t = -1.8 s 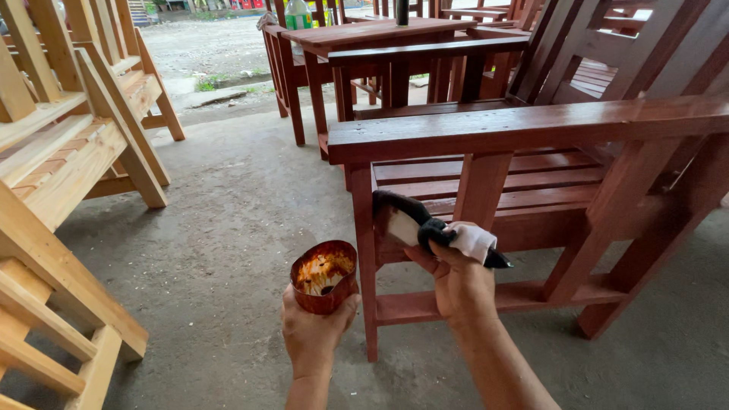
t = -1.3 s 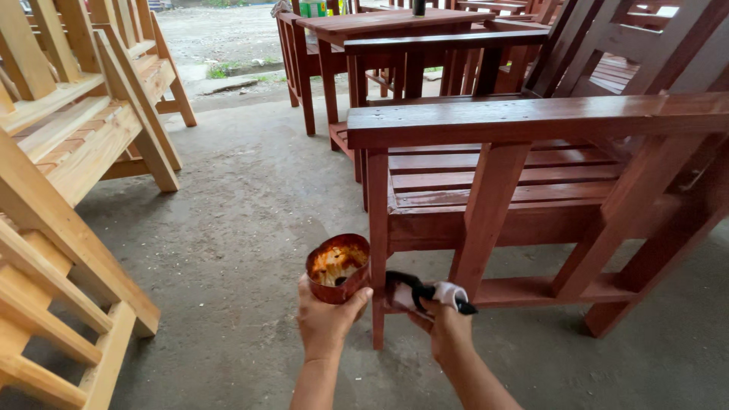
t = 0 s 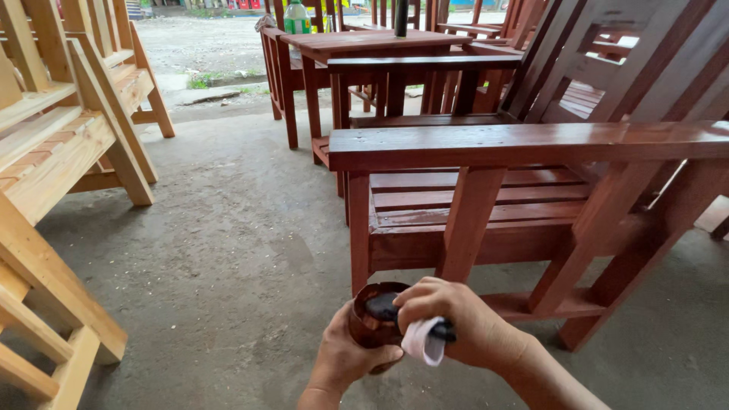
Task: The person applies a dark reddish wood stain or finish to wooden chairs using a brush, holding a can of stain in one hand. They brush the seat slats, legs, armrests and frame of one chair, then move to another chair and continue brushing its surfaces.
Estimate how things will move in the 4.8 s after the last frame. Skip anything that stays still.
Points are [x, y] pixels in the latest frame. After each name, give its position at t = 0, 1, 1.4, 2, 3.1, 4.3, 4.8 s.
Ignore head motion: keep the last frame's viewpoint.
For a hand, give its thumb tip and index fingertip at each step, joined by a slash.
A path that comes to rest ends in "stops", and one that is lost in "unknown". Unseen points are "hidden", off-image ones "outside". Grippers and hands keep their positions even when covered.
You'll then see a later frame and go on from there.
cut plastic container of wood stain: [377, 317] [371, 302] [341, 295] [346, 280] [341, 284] stops
black paintbrush wrapped with white cloth: [412, 321] [445, 290] [417, 291] [460, 295] [419, 307] [406, 311] [448, 312]
left hand: [398, 349]/[370, 297] [386, 331]/[358, 279] [355, 326]/[327, 282] [369, 309]/[322, 270] [365, 310]/[314, 275] stops
right hand: [411, 350]/[406, 333] [443, 299]/[449, 285] [412, 300]/[413, 291] [448, 305]/[461, 296] [418, 311]/[420, 302] [402, 315]/[405, 312] [443, 311]/[446, 305]

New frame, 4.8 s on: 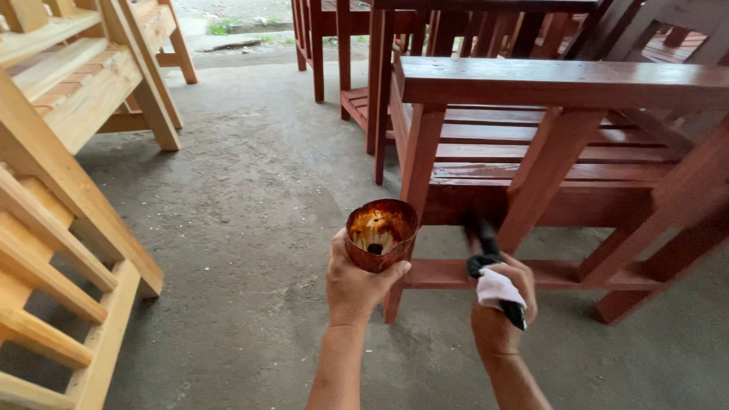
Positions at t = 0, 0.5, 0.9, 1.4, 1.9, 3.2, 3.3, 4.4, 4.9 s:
cut plastic container of wood stain: [380, 237] [375, 235] [386, 235] [420, 242] [433, 240] [430, 234] [431, 235] [431, 235] [445, 262]
black paintbrush wrapped with white cloth: [491, 273] [454, 284] [472, 275] [480, 282] [527, 214] [502, 216] [496, 233] [506, 185] [533, 226]
left hand: [406, 264]/[352, 227] [402, 262]/[347, 227] [413, 264]/[357, 225] [442, 273]/[388, 226] [459, 271]/[405, 224] [456, 262]/[399, 217] [455, 259]/[398, 218] [454, 265]/[395, 220] [460, 299]/[419, 233]
right hand: [485, 272]/[490, 266] [451, 279]/[451, 276] [466, 275]/[471, 269] [464, 289]/[476, 279] [512, 235]/[527, 219] [505, 236]/[505, 236] [498, 254]/[496, 250] [501, 209]/[494, 206] [530, 245]/[518, 223]

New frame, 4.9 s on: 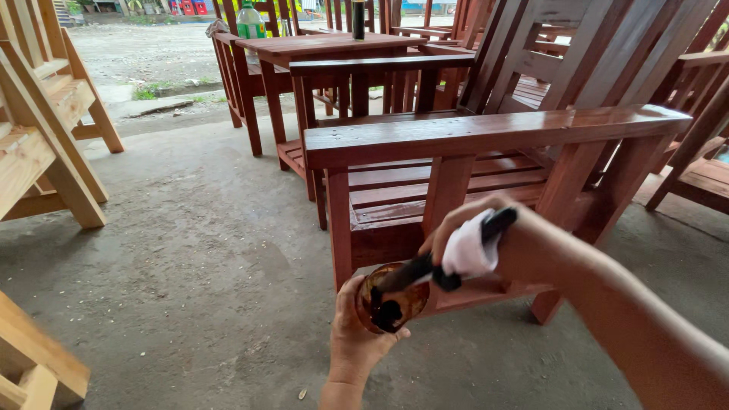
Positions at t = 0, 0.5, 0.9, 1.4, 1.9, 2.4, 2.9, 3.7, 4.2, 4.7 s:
cut plastic container of wood stain: [390, 298] [395, 295] [390, 294] [374, 291] [361, 290] [349, 292] [348, 292] [345, 293] [339, 294] [322, 300]
black paintbrush wrapped with white cloth: [447, 257] [414, 315] [425, 305] [429, 261] [423, 265] [421, 298] [418, 291] [410, 344] [401, 317] [391, 315]
left hand: [410, 332]/[361, 275] [414, 324]/[371, 271] [415, 322]/[384, 288] [397, 313]/[352, 279] [383, 313]/[349, 282] [371, 319]/[340, 284] [368, 318]/[337, 283] [368, 322]/[334, 283] [363, 326]/[328, 288] [344, 330]/[311, 296]
right hand: [448, 275]/[433, 256] [418, 330]/[403, 323] [426, 334]/[426, 318] [425, 278]/[431, 281] [417, 298]/[419, 283] [411, 334]/[414, 311] [415, 313]/[415, 304] [410, 364]/[410, 363] [390, 338]/[397, 317] [385, 317]/[392, 307]

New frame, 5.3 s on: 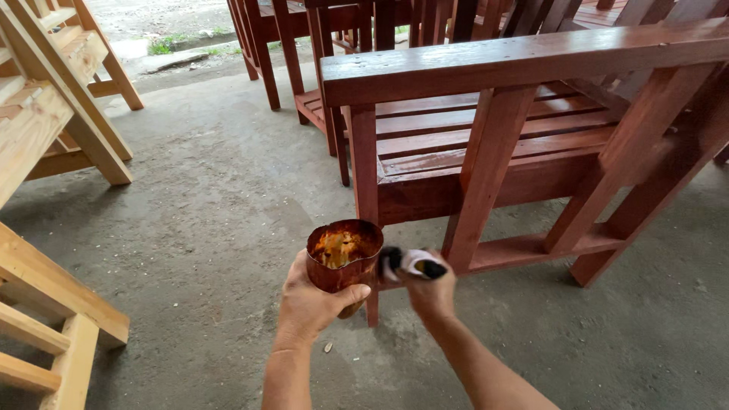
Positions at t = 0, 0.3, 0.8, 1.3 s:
black paintbrush wrapped with white cloth: [409, 264] [432, 262] [414, 263] [427, 285]
left hand: [368, 289]/[334, 254] [367, 287]/[333, 252] [360, 290]/[325, 253] [354, 289]/[317, 252]
right hand: [402, 270]/[410, 258] [425, 269]/[428, 259] [402, 267]/[411, 258] [421, 297]/[423, 284]

